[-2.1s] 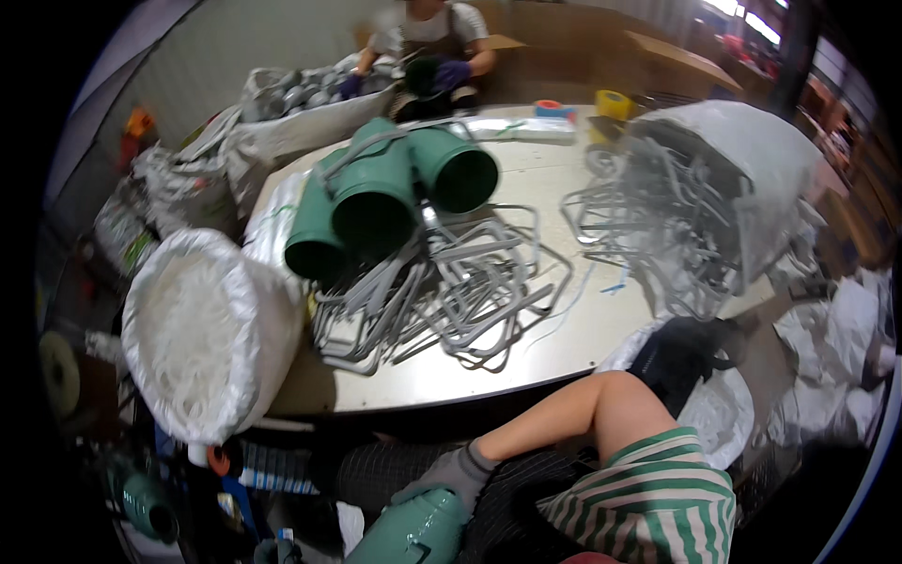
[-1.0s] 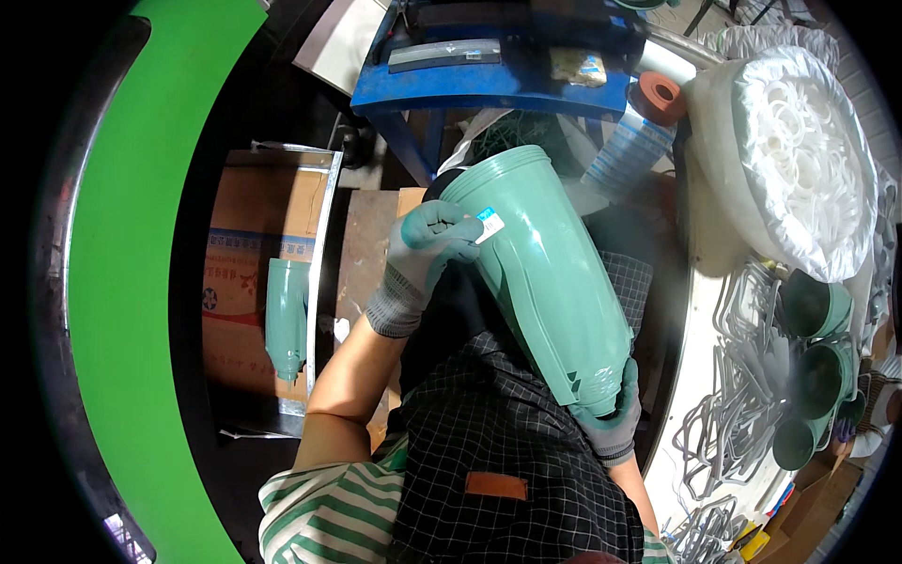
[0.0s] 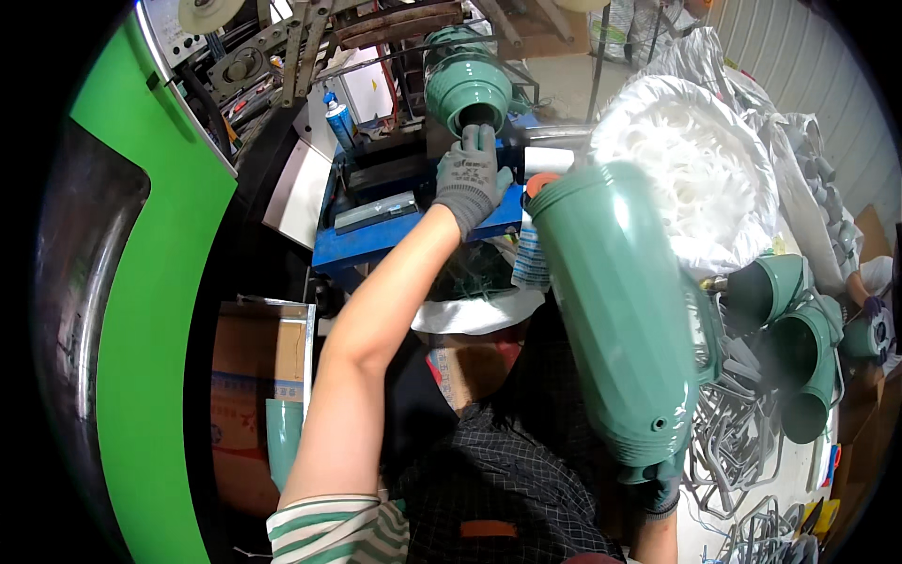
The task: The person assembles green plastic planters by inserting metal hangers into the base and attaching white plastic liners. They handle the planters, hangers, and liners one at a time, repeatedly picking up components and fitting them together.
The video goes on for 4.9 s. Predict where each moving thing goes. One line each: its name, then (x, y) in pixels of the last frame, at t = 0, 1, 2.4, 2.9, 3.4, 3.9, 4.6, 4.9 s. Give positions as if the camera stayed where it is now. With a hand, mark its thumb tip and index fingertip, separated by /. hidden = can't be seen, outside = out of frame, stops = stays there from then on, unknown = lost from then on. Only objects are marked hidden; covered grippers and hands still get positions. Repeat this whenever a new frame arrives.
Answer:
green plastic jug-shaped shell: (620, 317) (483, 82) (484, 92) stops
green plastic jug-shaped shell: (467, 85) (462, 404) (481, 429) (497, 394) (475, 415) (481, 427) (468, 435) (451, 417)
gray U-shaped handle: hidden hidden (553, 264) (375, 207) (478, 268) (478, 280) (483, 298) (472, 291)
left hand: (504, 166)/(484, 130) (468, 446)/(457, 430) (484, 381)/(485, 316) (417, 341)/(409, 316) (470, 343)/(484, 350) (403, 346)/(411, 375) (417, 444)/(425, 420) (442, 406)/(449, 385)
right hand: (657, 459)/(673, 408) (509, 85)/(498, 79) (555, 408)/(544, 351) (511, 457)/(521, 380) (516, 503)/(533, 410) (519, 403)/(572, 332) (516, 378)/(508, 360) (478, 360)/(493, 339)

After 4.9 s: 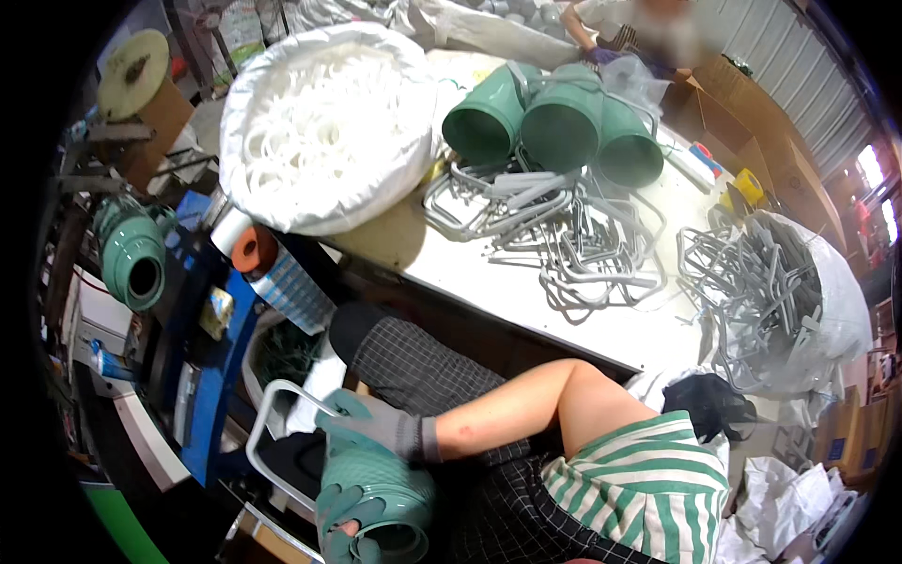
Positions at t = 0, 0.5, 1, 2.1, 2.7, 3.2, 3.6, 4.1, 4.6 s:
green plastic jug-shaped shell: (378, 486) (359, 430) (713, 163) hidden (661, 196) stops
green plastic jug-shaped shell: outside outside outside outside outside outside (304, 511) (264, 490) (232, 517)
gray U-shaped handle: (265, 409) (334, 394) (749, 135) hidden hidden hidden hidden hidden hidden
left hand: (361, 490)/(347, 471) (239, 417)/(226, 401) (450, 397)/(449, 389) (409, 405)/(404, 391) outside outside (318, 504)/(300, 468) (389, 484)/(362, 472) (354, 483)/(313, 481)
right hand: (326, 443)/(317, 417) (458, 341)/(425, 345) (699, 180)/(693, 175) (413, 400)/(388, 367) (417, 379)/(394, 353) (330, 472)/(293, 446) (369, 393)/(354, 458) (378, 488)/(315, 443) (329, 489)/(291, 460)

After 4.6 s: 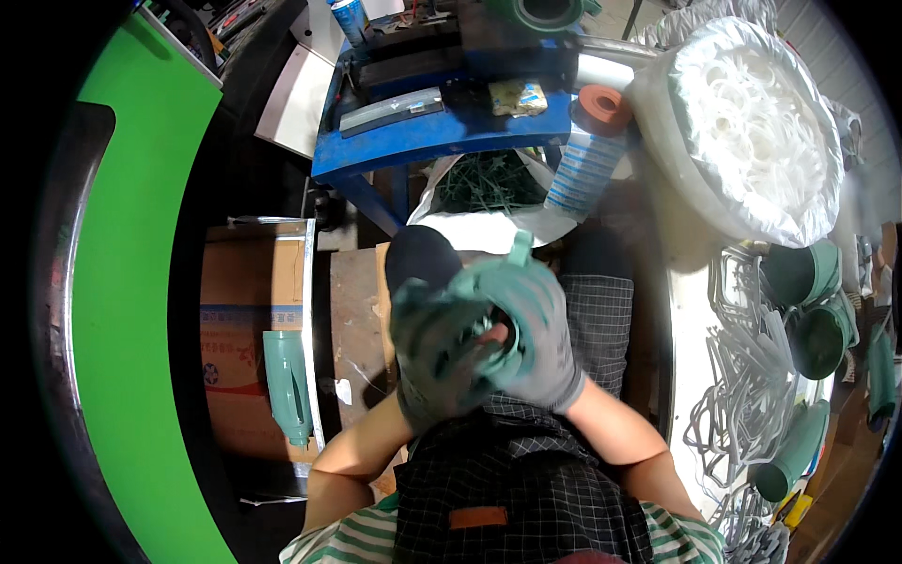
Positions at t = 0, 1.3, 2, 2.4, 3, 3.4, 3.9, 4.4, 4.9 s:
green plastic jug-shaped shell: (486, 317) (571, 341) (540, 317) (518, 316) (530, 299) (536, 307) (577, 345) (570, 355) (569, 354)
white plastic ring: hidden (757, 149) (625, 273) (516, 354) (507, 337) (511, 354) hidden hidden hidden
left hand: (502, 360)/(498, 328) (545, 352)/(518, 286) (491, 350)/(496, 327) (512, 360)/(506, 322) (495, 297)/(506, 266) (504, 310)/(507, 292) (578, 414)/(594, 378) (573, 174)/(556, 146) (565, 155)/(561, 144)
right hand: (476, 337)/(488, 282) (755, 149)/(757, 148) (510, 370)/(503, 336) (530, 370)/(527, 333) (514, 349)/(522, 319) (529, 353)/(534, 330) (658, 416)/(665, 364) (625, 451)/(646, 367) (626, 450)/(638, 370)

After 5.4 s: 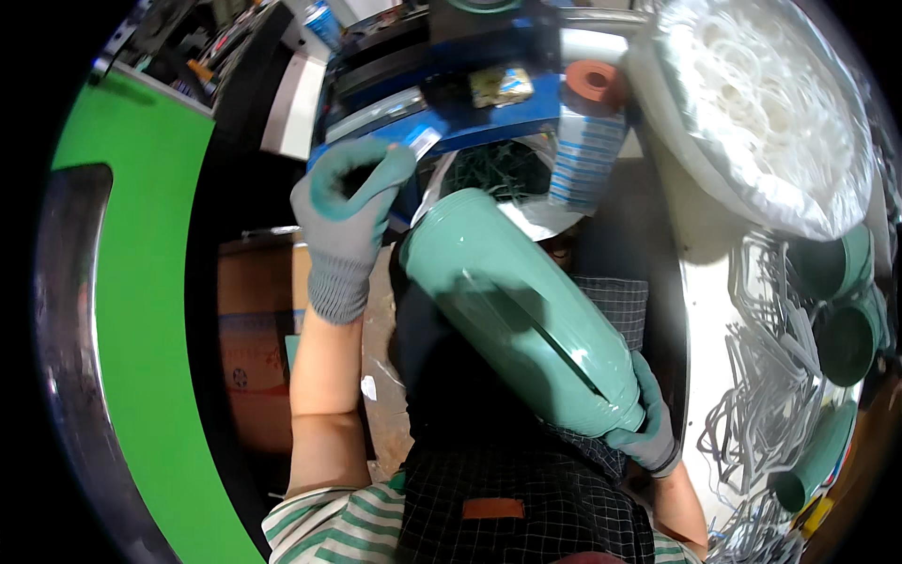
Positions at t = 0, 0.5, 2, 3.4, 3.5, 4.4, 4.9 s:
green plastic jug-shaped shell: (482, 4) (482, 4) (430, 166) (501, 361) (500, 366) (500, 398) (478, 380)
green plastic jug-shaped shell: (521, 313) (506, 303) (755, 156) outside stops
gray U-shaped handle: hidden hidden hidden hidden hidden (698, 216) (376, 187)
small blue and white sticker: (421, 141) (437, 261) hidden hidden hidden hidden hidden
left hand: (401, 164)/(398, 158) (414, 268)/(425, 270) (459, 309)/(429, 310) (455, 395)/(437, 390) (454, 398)/(439, 392) (523, 341)/(526, 294) (402, 273)/(414, 257)
right hand: (605, 444)/(636, 355) (568, 437)/(625, 360) (797, 377)/(793, 287) (720, 269)/(728, 271) (729, 274)/(738, 277) (653, 417)/(621, 341) (498, 435)/(520, 348)

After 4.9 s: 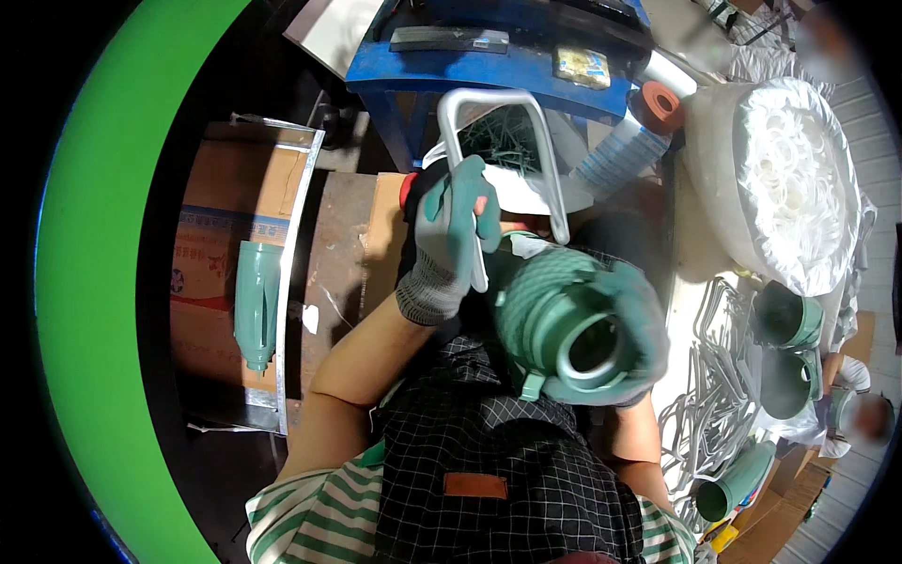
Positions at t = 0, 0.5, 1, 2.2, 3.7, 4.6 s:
green plastic jug-shaped shell: (561, 317) (566, 355) (505, 332) (747, 311) (750, 458) (750, 458)
green plastic jug-shaped shell: (257, 303) (257, 303) (257, 303) hidden (252, 294) (557, 285)
gray U-shaped handle: (489, 96) (680, 209) (514, 164) (808, 292) hidden hidden
left hand: (479, 190)/(493, 180) (535, 277)/(538, 258) (455, 263)/(456, 243) (565, 234)/(593, 184) (277, 313)/(256, 311) (547, 351)/(568, 292)
right hand: (542, 382)/(610, 294) (564, 385)/(593, 321) (580, 270)/(586, 229) (750, 437)/(759, 419) (554, 306)/(550, 292) (546, 355)/(588, 303)

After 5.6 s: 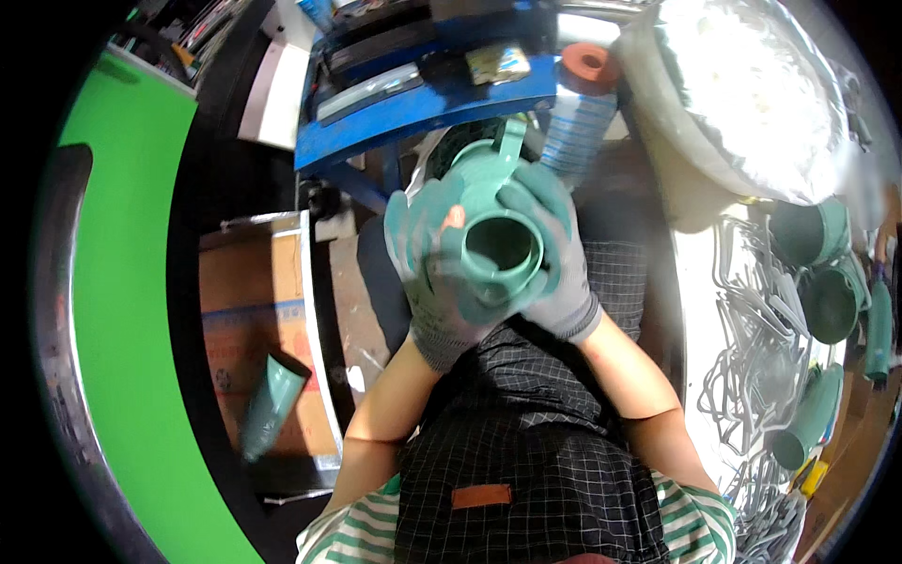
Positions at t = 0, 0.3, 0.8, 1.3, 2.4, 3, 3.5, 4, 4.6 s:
green plastic jug-shaped shell: (490, 219) (529, 297) (520, 296) (515, 305) (515, 280) (520, 273) (524, 278) (520, 281) (571, 289)
white plastic ring: hidden hidden (719, 49) (518, 246) (518, 267) (525, 263) (513, 327) (510, 326) (592, 296)
left hand: (530, 278)/(468, 218) (555, 329)/(524, 261) (537, 313)/(513, 258) (539, 314)/(512, 258) (507, 306)/(516, 260) (503, 298)/(516, 258) (497, 294)/(508, 273) (493, 288)/(497, 274) (536, 310)/(534, 268)
right hand: (484, 266)/(508, 195) (592, 291)/(598, 247) (718, 47)/(728, 49) (534, 258)/(537, 228) (535, 324)/(530, 304) (538, 321)/(533, 302) (538, 327)/(528, 309) (530, 329)/(522, 310) (590, 333)/(622, 300)

